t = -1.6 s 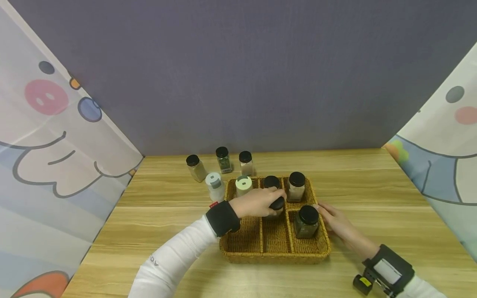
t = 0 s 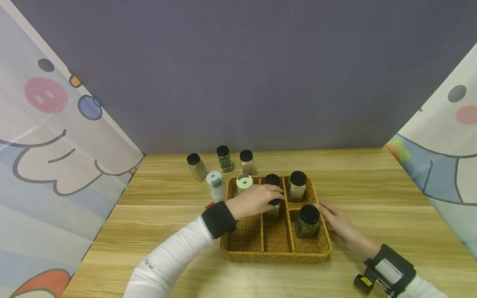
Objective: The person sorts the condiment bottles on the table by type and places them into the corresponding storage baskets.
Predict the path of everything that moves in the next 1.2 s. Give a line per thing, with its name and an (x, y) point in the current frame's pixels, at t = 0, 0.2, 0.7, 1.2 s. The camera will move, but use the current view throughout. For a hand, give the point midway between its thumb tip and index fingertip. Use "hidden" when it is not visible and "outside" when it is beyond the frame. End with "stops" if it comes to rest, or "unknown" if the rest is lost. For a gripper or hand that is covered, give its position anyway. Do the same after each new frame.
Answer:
left hand: (281, 208) (281, 208) (282, 203) (277, 190)

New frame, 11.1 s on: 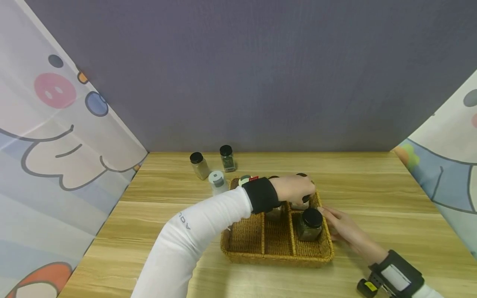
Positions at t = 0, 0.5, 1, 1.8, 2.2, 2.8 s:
left hand: (307, 208) (308, 211) (310, 210) (309, 210) (309, 207) (303, 188)

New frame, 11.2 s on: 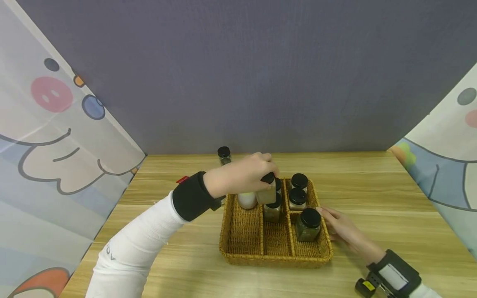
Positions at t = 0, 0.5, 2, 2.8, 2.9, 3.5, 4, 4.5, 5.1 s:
black-lidded glass jar of tan powder: (266, 190) (273, 204) (279, 236) (279, 240) (279, 240) (279, 240) (278, 241) (278, 240) (276, 235)
left hand: (275, 186) (283, 201) (288, 240) (287, 242) (287, 242) (287, 242) (288, 242) (286, 243) (280, 231)

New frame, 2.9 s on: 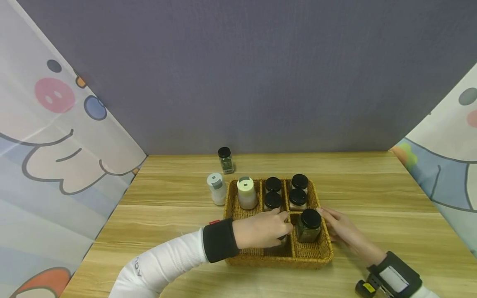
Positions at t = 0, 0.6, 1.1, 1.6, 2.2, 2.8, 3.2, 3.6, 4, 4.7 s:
left hand: (287, 243) (287, 243) (288, 242) (287, 244) (280, 231) (248, 196) (232, 183) (224, 180) stops

